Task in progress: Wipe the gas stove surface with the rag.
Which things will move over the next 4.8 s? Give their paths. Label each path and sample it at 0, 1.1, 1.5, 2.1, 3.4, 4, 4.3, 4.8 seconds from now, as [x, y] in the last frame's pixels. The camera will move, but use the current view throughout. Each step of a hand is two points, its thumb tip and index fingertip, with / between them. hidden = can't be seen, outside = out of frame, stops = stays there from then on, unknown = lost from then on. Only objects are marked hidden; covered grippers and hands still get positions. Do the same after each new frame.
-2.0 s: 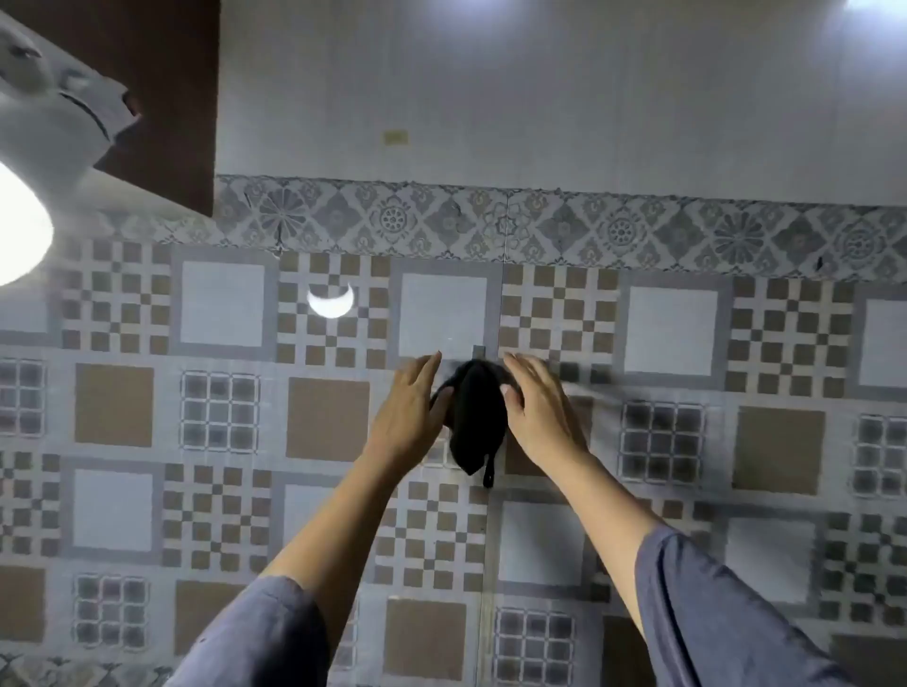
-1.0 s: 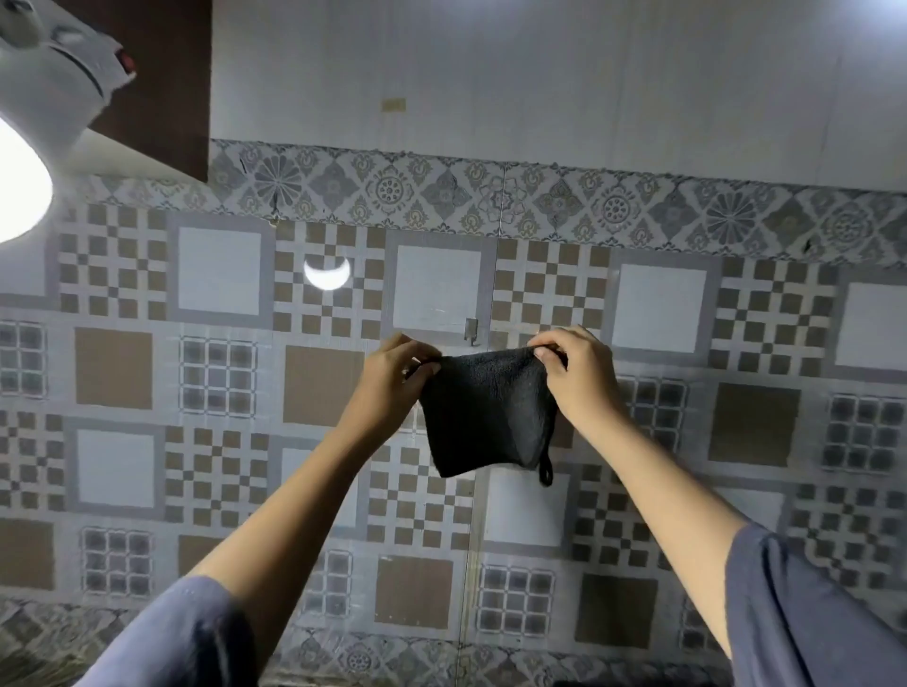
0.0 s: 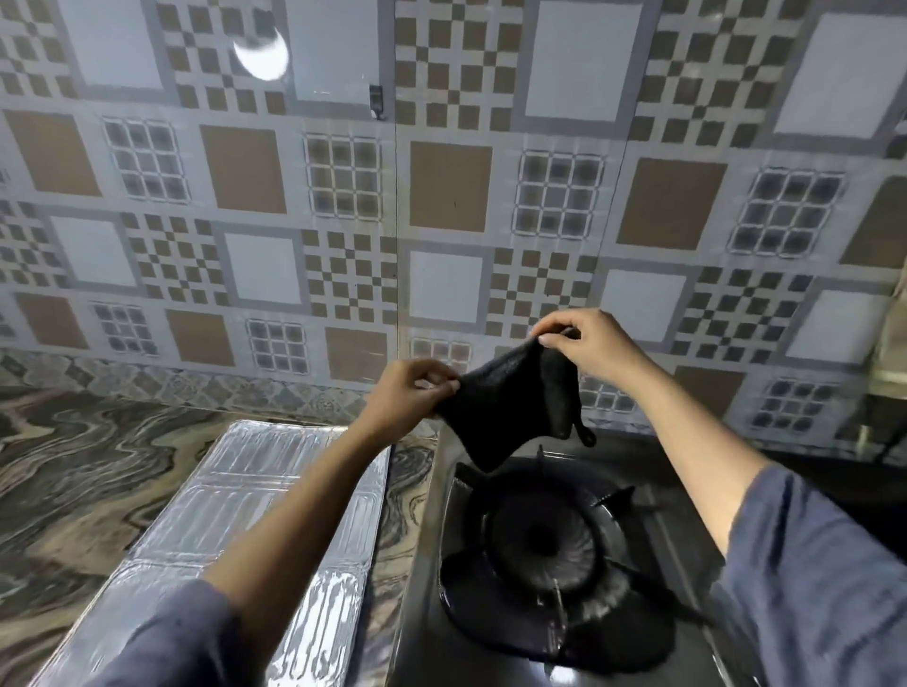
dark gray rag: [513, 401] [472, 442] [444, 459] [435, 465] [404, 502] [420, 541] [423, 520] [427, 471]
left hand: [454, 386]/[459, 380] [431, 470]/[418, 449] [426, 562]/[426, 527] [425, 562]/[426, 526] [426, 573]/[425, 547] [419, 584]/[426, 559] [420, 583]/[424, 553] [426, 567]/[428, 532]
right hand: [539, 335]/[525, 340] [456, 411]/[453, 400] [433, 454]/[423, 440] [426, 477]/[416, 441] [415, 494]/[387, 505] [424, 559]/[396, 550] [430, 535]/[401, 529] [420, 483]/[401, 480]

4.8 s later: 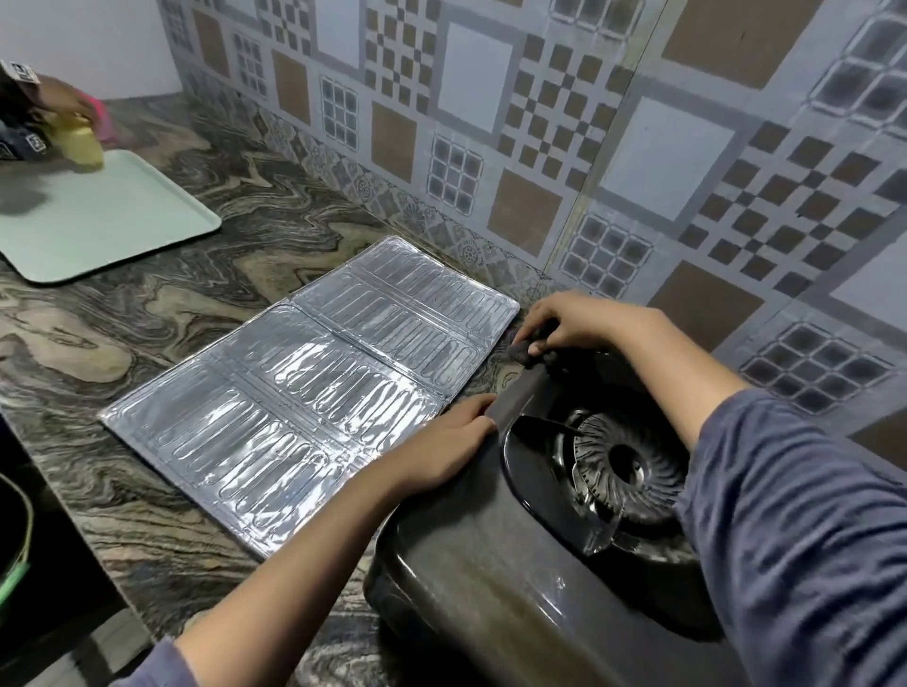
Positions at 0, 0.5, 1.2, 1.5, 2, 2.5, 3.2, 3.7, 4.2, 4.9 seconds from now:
dark gray rag: [539, 346] [582, 320] [614, 319] [649, 340] [702, 370] [752, 400] [876, 475] outside outside outside
left hand: [500, 416]/[515, 392] [535, 381]/[547, 357] [559, 347]/[567, 327] [574, 333]/[584, 309] [600, 327]/[598, 303] [647, 338]/[646, 325] [764, 415]/[761, 404] [860, 475]/[850, 459] outside [848, 474]/[853, 449]
right hand: [527, 352]/[510, 340] [576, 325]/[562, 308] [596, 322]/[591, 299] [636, 344]/[626, 319] [688, 373]/[682, 350] [743, 399]/[739, 375] [867, 469]/[862, 444] outside outside outside

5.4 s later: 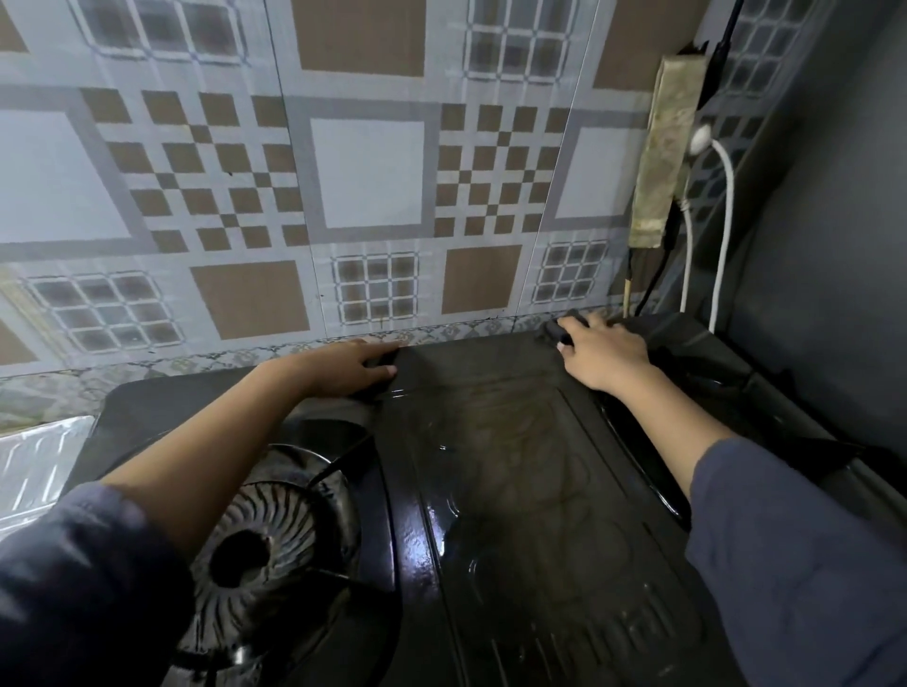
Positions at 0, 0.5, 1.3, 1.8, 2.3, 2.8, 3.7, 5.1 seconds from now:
dark gray rag: [563, 334] [498, 358] [323, 380] [299, 382] [401, 385] [522, 348] [435, 419] [531, 408]
left hand: [396, 369]/[399, 339] [318, 374]/[331, 350] [227, 388]/[244, 355] [231, 388]/[247, 354] [306, 380]/[322, 353] [407, 370]/[421, 341] [353, 384]/[354, 348] [434, 426]/[441, 388]
right hand: [563, 339]/[565, 318] [491, 365]/[501, 342] [322, 391]/[296, 365] [294, 408]/[254, 399] [409, 401]/[370, 385] [520, 360]/[510, 336] [406, 430]/[393, 401] [516, 408]/[512, 384]

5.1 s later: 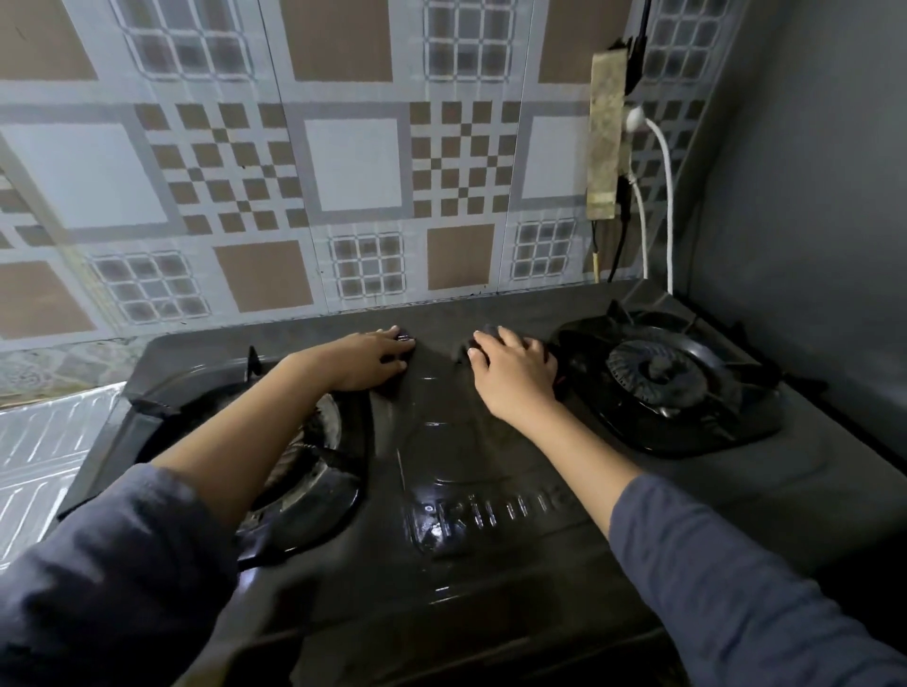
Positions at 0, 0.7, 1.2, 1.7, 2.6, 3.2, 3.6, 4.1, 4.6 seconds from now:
dark gray rag: [490, 348] [412, 425] [480, 401] [486, 351] [480, 437] [406, 505] [504, 517] [528, 427] [605, 506]
left hand: [406, 361]/[415, 336] [396, 363]/[404, 333] [402, 364]/[406, 352] [416, 362]/[429, 340] [420, 373]/[431, 352] [421, 375]/[431, 359] [449, 385]/[460, 360] [462, 397]/[471, 363] [477, 428]/[495, 392]
right hand: [475, 346]/[476, 331] [388, 438]/[374, 413] [469, 407]/[456, 381] [471, 349]/[473, 331] [460, 421]/[476, 395] [380, 517]/[370, 478] [491, 530]/[470, 488] [514, 421]/[519, 394] [578, 485]/[592, 453]

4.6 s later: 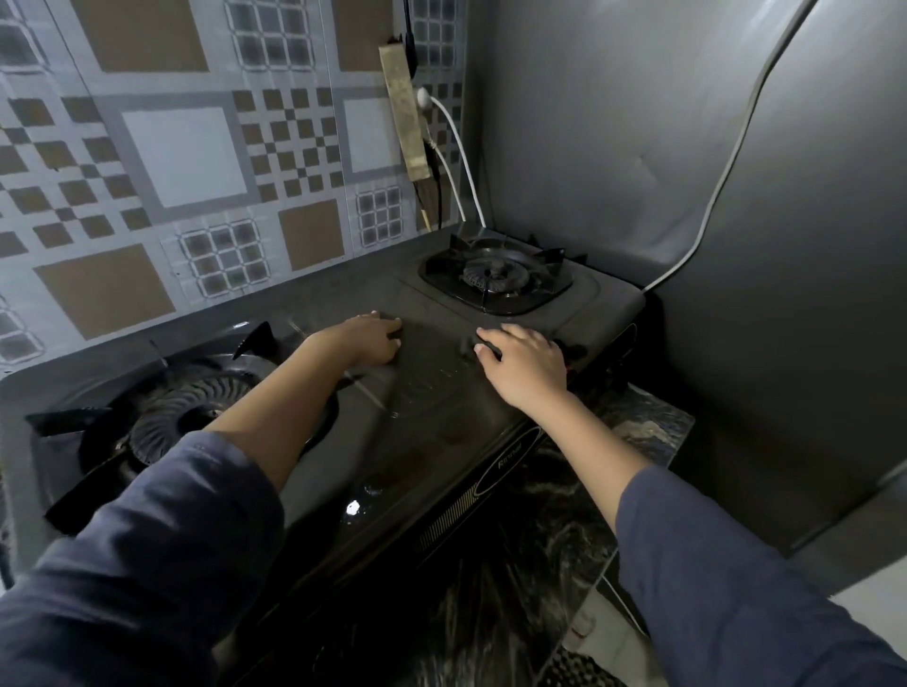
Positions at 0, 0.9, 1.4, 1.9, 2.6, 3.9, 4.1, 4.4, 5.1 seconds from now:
dark gray rag: [499, 350] [540, 328] [593, 293] [588, 313] [485, 386] [346, 501] [328, 514] [300, 542] [118, 638]
left hand: [396, 339]/[397, 314] [433, 342]/[422, 319] [454, 338]/[444, 317] [501, 428]/[459, 357] [419, 531]/[382, 425] outside/[162, 564] outside/[141, 579] [86, 650]/[118, 586] [49, 589]/[54, 528]
right hand: [479, 340]/[479, 324] [540, 333]/[517, 324] [591, 290]/[576, 288] [578, 305]/[571, 301] [468, 383]/[466, 366] [315, 508]/[322, 475] [295, 525]/[302, 491] [247, 558]/[260, 518] [52, 670]/[74, 604]

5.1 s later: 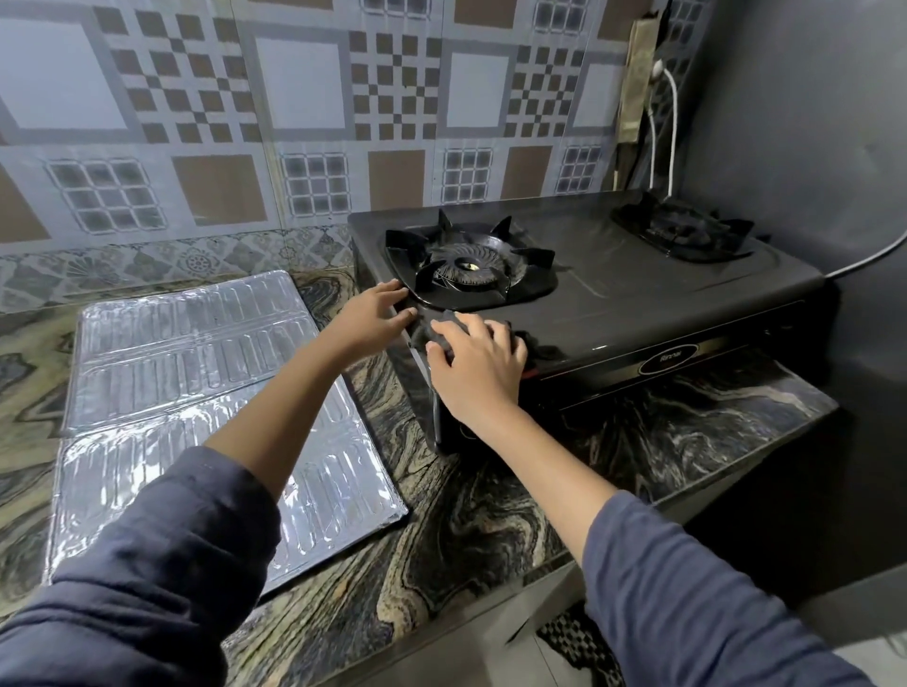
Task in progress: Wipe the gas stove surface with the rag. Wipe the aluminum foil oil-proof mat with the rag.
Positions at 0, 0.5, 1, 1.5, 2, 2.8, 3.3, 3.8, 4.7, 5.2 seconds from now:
dark gray rag: [456, 340] [468, 369] [564, 344] [630, 323] [579, 322] [262, 280] [270, 291] [254, 302] [229, 295] [190, 301]
left hand: [419, 309]/[409, 288] [422, 310]/[410, 287] [467, 337]/[444, 316] [493, 347]/[461, 327] [459, 347]/[433, 327] [140, 419]/[111, 401] [99, 397]/[60, 378] [97, 394]/[65, 376] [96, 391]/[62, 371] [99, 394]/[59, 371]
right hand: [435, 336]/[434, 318] [473, 396]/[432, 376] [564, 366]/[536, 339] [631, 342]/[604, 321] [576, 328]/[548, 316] [262, 290]/[253, 273] [258, 274]/[263, 269] [249, 307]/[253, 288] [204, 301]/[216, 283] [166, 307]/[177, 289]

